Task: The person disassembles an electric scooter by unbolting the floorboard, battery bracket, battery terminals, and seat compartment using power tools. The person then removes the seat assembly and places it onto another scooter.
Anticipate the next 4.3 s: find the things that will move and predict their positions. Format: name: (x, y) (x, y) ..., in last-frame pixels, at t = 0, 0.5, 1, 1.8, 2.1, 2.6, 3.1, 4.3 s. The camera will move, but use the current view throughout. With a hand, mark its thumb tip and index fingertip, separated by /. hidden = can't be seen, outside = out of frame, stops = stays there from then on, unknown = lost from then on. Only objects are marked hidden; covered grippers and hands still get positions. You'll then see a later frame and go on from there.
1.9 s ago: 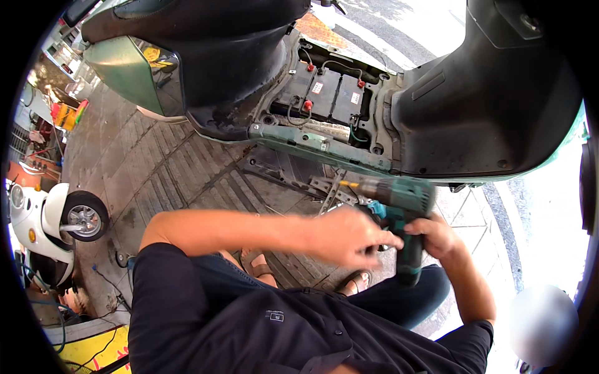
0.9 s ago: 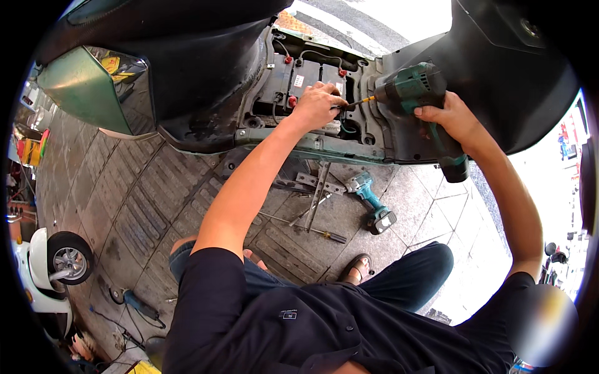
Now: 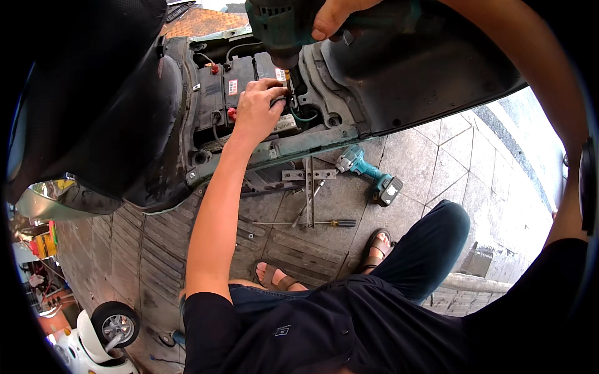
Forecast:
dark green cordless drill with long yellow bit: (304, 21) (312, 11) (344, 1) outside outside outside outside outside
left hand: (282, 100)/(285, 92) (283, 97)/(286, 87) (293, 91)/(286, 84) (275, 77)/(267, 75) (276, 77)/(267, 76) (277, 77)/(267, 76) (280, 77)/(269, 76) (241, 58)/(254, 59)
right hand: (319, 42)/(321, 35) (316, 30)/(320, 24) (331, 12)/(342, 7) outside outside outside (314, 10)/outside outside

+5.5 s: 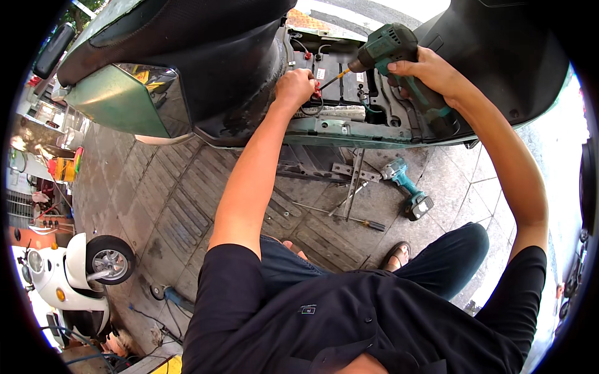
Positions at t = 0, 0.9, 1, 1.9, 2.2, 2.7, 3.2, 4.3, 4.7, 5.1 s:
dark green cordless drill with long yellow bit: (401, 64) (363, 46) (355, 42) (374, 30) (378, 22) (371, 28) (349, 6) (348, 0) (331, 3) (339, 7)
left hand: (317, 81)/(311, 79) (314, 74)/(317, 74) (316, 76)/(319, 76) (323, 92)/(322, 86) (324, 90)/(314, 82) (323, 90)/(314, 85) (316, 94)/(309, 92) (317, 59)/(312, 56) (281, 5)/(290, 20) (293, 1)/(303, 4)
right hand: (390, 68)/(393, 66) (326, 35)/(338, 44) (322, 36)/(336, 43) (353, 28)/(369, 33) (352, 19)/(365, 23) (349, 25)/(361, 30) (327, 2)/(337, 11) (334, 6)/(340, 11) (328, 15)/(329, 16) (333, 14)/(329, 12)

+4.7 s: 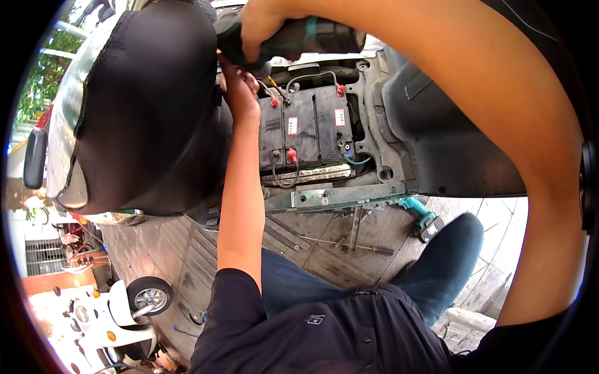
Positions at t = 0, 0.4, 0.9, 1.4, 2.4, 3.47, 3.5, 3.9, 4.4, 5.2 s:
dark green cordless drill with long yellow bit: (276, 39) (288, 41) (284, 44) (291, 44) (353, 42) (452, 190) (452, 191) (425, 185) (366, 223) (400, 202)
battery jumper cable with red cap: (314, 75) (314, 75) (314, 75) (314, 75) (329, 72) (201, 267) (208, 283) (232, 349) hidden hidden
left hand: (221, 55)/(242, 66) (229, 52)/(247, 43) (238, 48)/(254, 47) (244, 52)/(253, 44) (317, 89)/(303, 83) (208, 293)/(209, 290) (214, 302)/(215, 300) (246, 349)/(249, 351) (196, 284)/(195, 274) (234, 295)/(235, 296)
right hand: (274, 62)/(281, 56) (279, 61)/(280, 50) (278, 57)/(283, 53) (277, 55)/(283, 51) (327, 52)/(337, 40) (455, 192)/(435, 185) (453, 193)/(432, 188) (429, 187)/(412, 185) (365, 239)/(359, 216) (389, 216)/(386, 185)

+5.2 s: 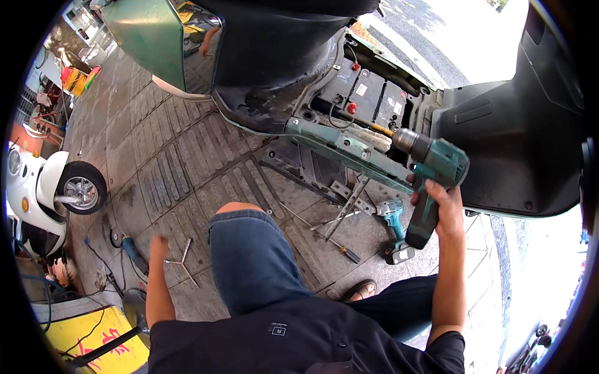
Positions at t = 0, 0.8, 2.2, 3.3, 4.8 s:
dark green cordless drill with long yellow bit: (435, 178) (440, 100) (454, 95) (446, 80) (447, 38)
battery jumper cable with red cap: (339, 122) (339, 122) (339, 122) (348, 106) (383, 124)
left hand: (166, 236)/(165, 238) (297, 100)/(306, 91) (348, 98)/(346, 89) (353, 89)/(355, 83) (387, 117)/(390, 114)
right hand: (428, 181)/(423, 164) (424, 107)/(426, 100) (449, 94)/(444, 95) (433, 73)/(432, 76) (415, 27)/(418, 31)

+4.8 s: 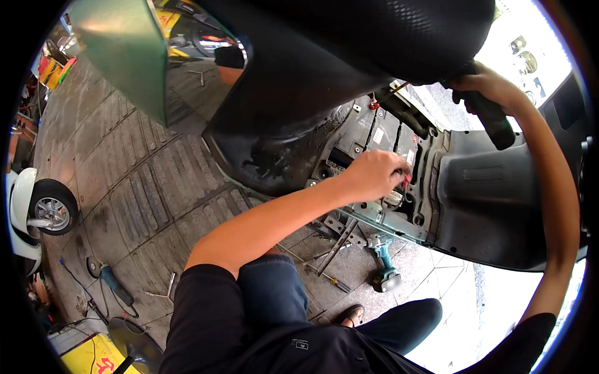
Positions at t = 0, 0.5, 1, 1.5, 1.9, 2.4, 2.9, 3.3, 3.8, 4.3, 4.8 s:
dark green cordless drill with long yellow bit: (477, 93) (497, 169) (402, 252) (372, 264) (358, 279) (335, 275) (341, 273) stops
battery jumper cable with red cap: (402, 189) (401, 179) (167, 259) (147, 324) (147, 324) (147, 324) (147, 324) (147, 324) (147, 324) (147, 324) hidden
left hand: (404, 177)/(406, 171) (395, 156)/(396, 146) (170, 252)/(173, 245) (165, 291)/(151, 285) (177, 295)/(165, 285) (230, 187)/(230, 154) (356, 303)/(372, 277) (361, 305)/(377, 281) (361, 354)/(360, 334) (238, 356)/(233, 335) unknown
right hand: (455, 83)/(453, 83) (497, 184)/(490, 172) (398, 269)/(394, 257) (369, 270)/(364, 267) (355, 281)/(356, 283) (339, 284)/(338, 272) (381, 270)/(385, 258) (369, 295)/(371, 279) (385, 248)/(391, 235) (409, 318)/(409, 304) (541, 179)/(522, 174)

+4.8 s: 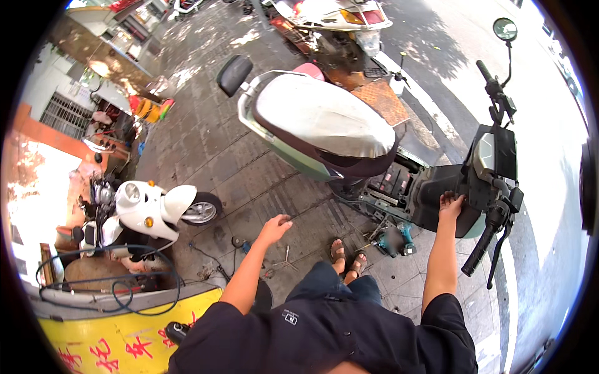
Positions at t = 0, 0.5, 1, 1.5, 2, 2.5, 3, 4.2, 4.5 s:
scooter seat with silver top and black mesh cover: (323, 123) (323, 123) (323, 123) (403, 106) (436, 128) (434, 141) stops
clear plastic bag of papers: hidden hidden hidden (331, 124) (331, 124) (331, 124) (337, 140) stops
left hand: (290, 223)/(288, 217) (259, 144)/(260, 143) (254, 100)/(254, 107) (367, 59)/(364, 60) (476, 102)/(467, 97) (366, 149)/(367, 145) (362, 169)/(370, 158) (318, 202)/(323, 201) (334, 210)/(338, 210)
right hand: (461, 192)/(452, 190) (472, 200)/(468, 193) (471, 209)/(464, 211) (477, 210)/(467, 210) (466, 190)/(467, 186) (443, 189)/(457, 189) (321, 228)/(326, 232) (308, 256)/(314, 257) (333, 246)/(336, 248)

